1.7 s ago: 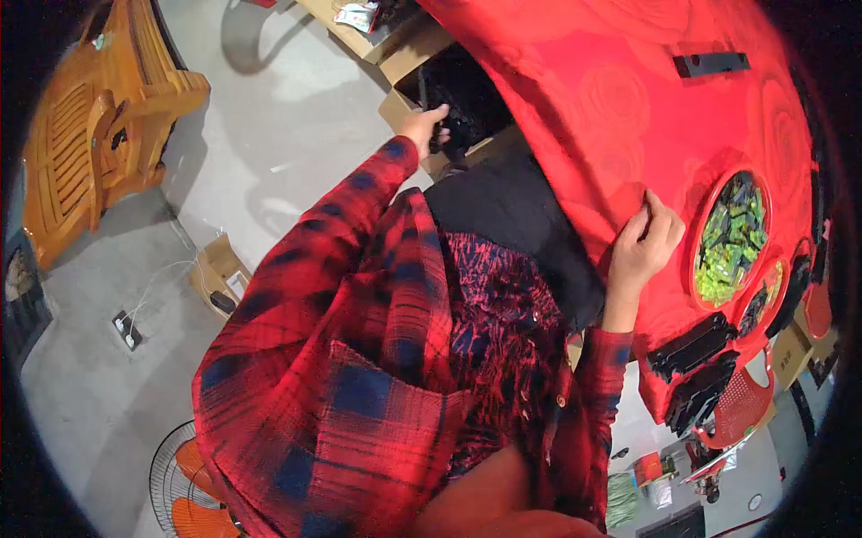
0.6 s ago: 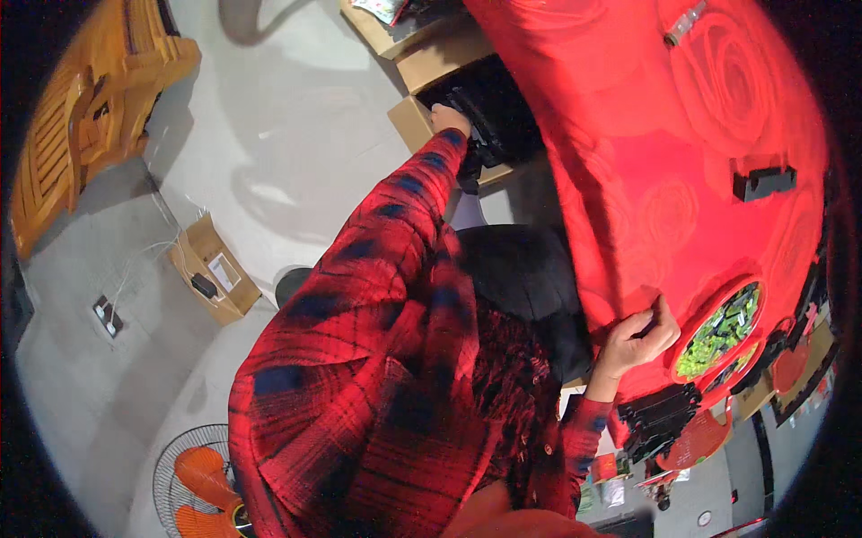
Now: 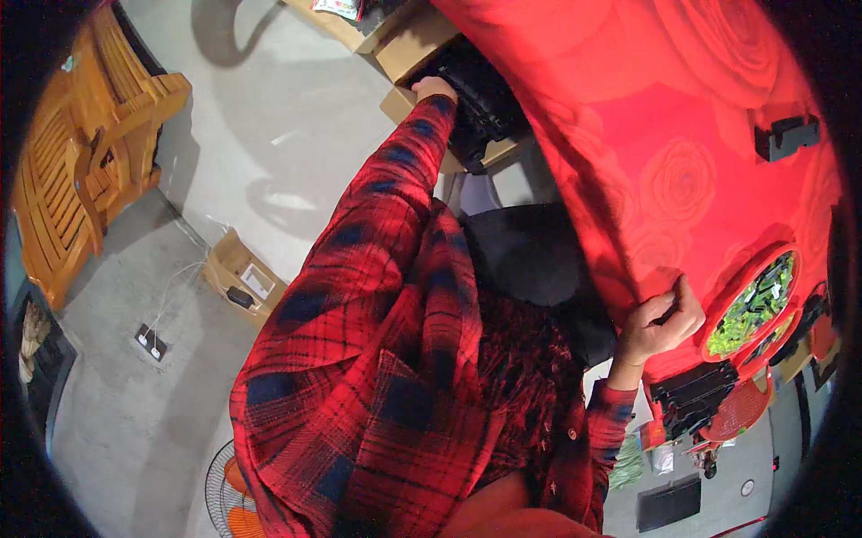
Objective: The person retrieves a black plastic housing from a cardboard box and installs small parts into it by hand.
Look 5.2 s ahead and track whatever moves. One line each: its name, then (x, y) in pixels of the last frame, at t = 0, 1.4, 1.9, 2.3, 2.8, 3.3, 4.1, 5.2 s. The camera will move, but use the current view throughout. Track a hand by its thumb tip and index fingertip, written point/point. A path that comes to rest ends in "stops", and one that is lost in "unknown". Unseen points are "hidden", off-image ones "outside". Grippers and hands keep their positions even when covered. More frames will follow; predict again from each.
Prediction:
pink phone: hidden hidden (400, 125) (329, 82) (358, 38) (391, 46) hidden (415, 39)
left hand: (440, 89)/(428, 83) (398, 90)/(395, 92) (404, 103)/(401, 106) (349, 87)/(351, 84) (363, 49)/(372, 52) (384, 54)/(395, 58) (385, 52)/(402, 55) (432, 80)/(413, 62)
right hand: (674, 292)/(683, 278) (671, 277)/(679, 260) (677, 290)/(686, 273) (675, 288)/(686, 270) (674, 286)/(686, 270) (675, 286)/(688, 269) (682, 292)/(693, 275) (683, 306)/(699, 298)

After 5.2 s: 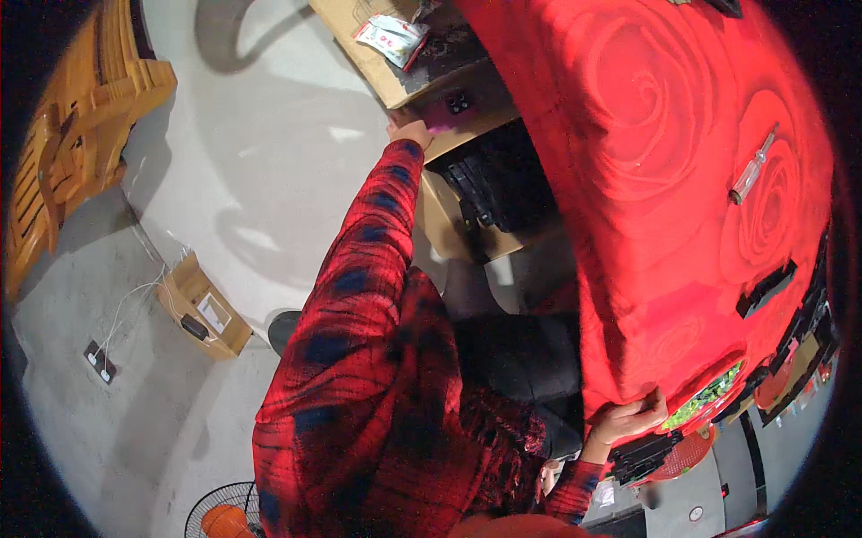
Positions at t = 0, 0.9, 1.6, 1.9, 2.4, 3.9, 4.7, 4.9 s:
pink phone: (447, 113) (396, 154) (398, 105) (418, 91) (407, 86) (416, 102) stops
long black plastic housing: (474, 238) (474, 238) (474, 238) (474, 238) (474, 238) hidden (461, 230) (484, 265)
left hand: (433, 141)/(416, 117) (397, 154)/(390, 147) (369, 109)/(372, 103) (385, 113)/(390, 101) (376, 96)/(373, 82) (497, 215)/(506, 200) (455, 202)/(437, 207) (483, 220)/(469, 229)
right hand: (646, 398)/(659, 391) (648, 393)/(661, 385) (646, 383)/(659, 372) (646, 385)/(659, 374) (645, 385)/(658, 375) (621, 374)/(644, 366) (634, 377)/(650, 372) (633, 376)/(650, 372)

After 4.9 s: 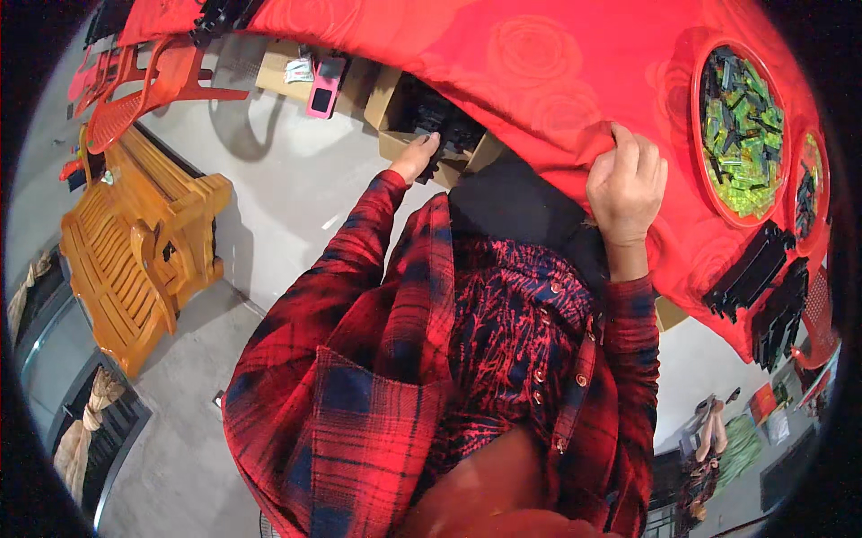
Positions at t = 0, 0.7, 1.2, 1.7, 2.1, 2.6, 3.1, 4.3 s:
long black plastic housing: (434, 153) (448, 147) (438, 138) (447, 152) (465, 165) (448, 171) (466, 176) (484, 182)
left hand: (438, 133)/(443, 149) (447, 158)/(445, 148) (437, 166)/(418, 152) (444, 180)/(419, 163) (457, 199)/(442, 172) (430, 206)/(415, 181) (445, 211)/(432, 178) (476, 210)/(482, 198)
right hand: (616, 150)/(617, 126) (613, 146)/(613, 122) (614, 144)/(612, 120) (615, 144)/(610, 121) (526, 161)/(531, 132) (493, 163)/(503, 149) (502, 142)/(508, 126) (513, 149)/(501, 119)

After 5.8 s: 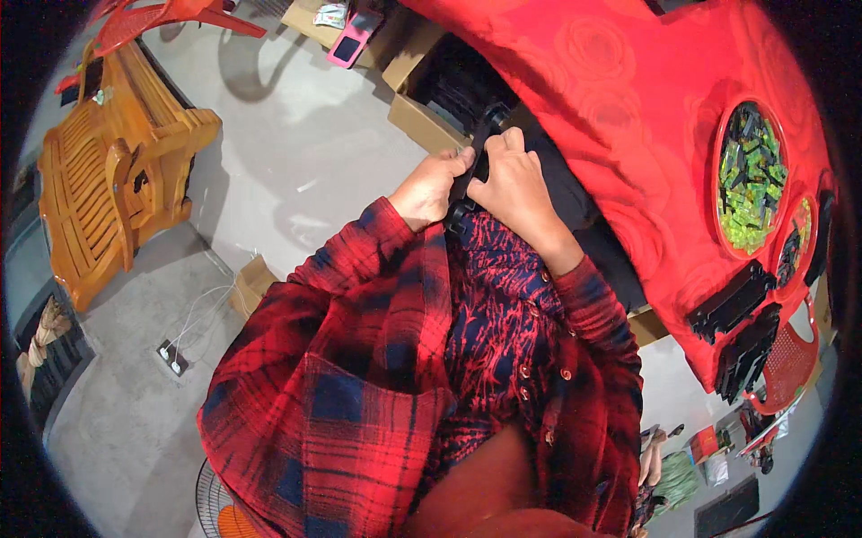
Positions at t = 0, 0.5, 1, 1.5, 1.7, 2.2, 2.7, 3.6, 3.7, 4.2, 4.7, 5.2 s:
long black plastic housing: (475, 164) (438, 135) (481, 155) (505, 160) (521, 164) (567, 174) (650, 194) (669, 194) (673, 194) (665, 175) (660, 175) (657, 176)
left hand: (475, 149)/(486, 154) (423, 121)/(443, 131) (485, 165)/(497, 153) (495, 181)/(496, 157) (513, 185)/(508, 165) (547, 200)/(555, 177) (626, 219)/(642, 189) (668, 185)/(674, 188) (666, 176)/(679, 193) (654, 157)/(668, 170) stops
right hand: (480, 181)/(491, 156) (528, 136)/(527, 125) (500, 155)/(497, 140) (521, 179)/(520, 170) (530, 187)/(530, 177) (560, 207)/(566, 189) (624, 229)/(647, 212) (671, 208)/(686, 199) (672, 214)/(689, 204) (668, 203)/(686, 194) (664, 205)/(680, 195) (671, 189)/(685, 184)

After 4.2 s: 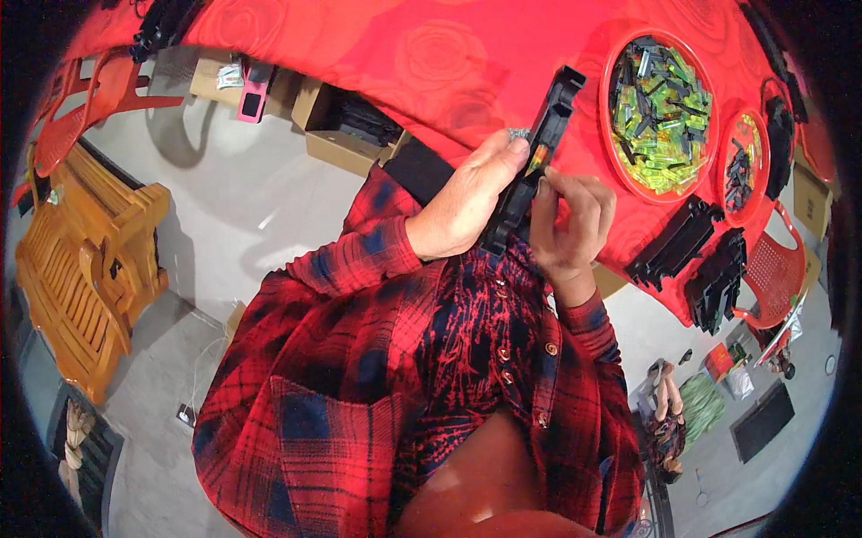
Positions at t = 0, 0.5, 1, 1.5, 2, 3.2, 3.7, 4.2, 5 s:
long black plastic housing: (533, 159) (529, 159) (528, 160) (526, 161) (528, 140) (536, 162) (530, 172) (530, 155) (528, 115)
left hand: (516, 146)/(540, 150) (517, 146)/(535, 150) (518, 150)/(538, 149) (521, 158)/(538, 150) (513, 161)/(522, 145) (518, 174)/(516, 166) (522, 178)/(516, 160) (532, 163)/(524, 156) (506, 132)/(518, 102)
right hand: (548, 182)/(554, 174) (545, 184)/(550, 176) (550, 166)/(560, 159) (546, 161)/(551, 156) (557, 156)/(567, 137) (584, 145)/(592, 124) (567, 163)/(590, 136) (574, 130)/(581, 110) (660, 91)/(670, 89)

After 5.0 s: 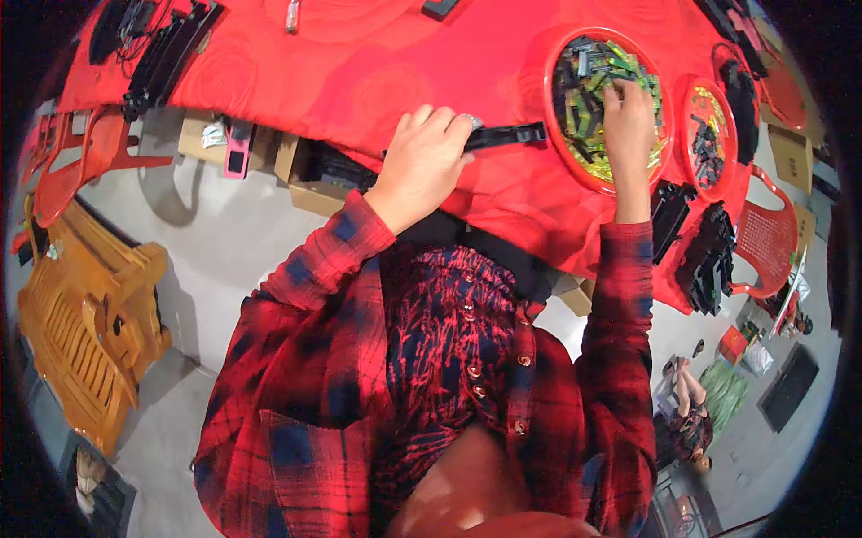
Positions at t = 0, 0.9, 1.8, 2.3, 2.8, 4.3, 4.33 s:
long black plastic housing: (482, 137) (461, 146) (480, 147) (483, 148) stops
small green plastic part: hidden (614, 83) (503, 144) (504, 146) (505, 145) hidden hidden
left hand: (465, 158)/(471, 127) (441, 170)/(447, 120) (469, 142)/(454, 123) stops
right hand: (609, 88)/(619, 83) (611, 87)/(618, 86) (500, 151)/(508, 144) (500, 151)/(503, 145) (498, 148)/(502, 140) (578, 130)/(585, 122) (587, 131)/(595, 121)

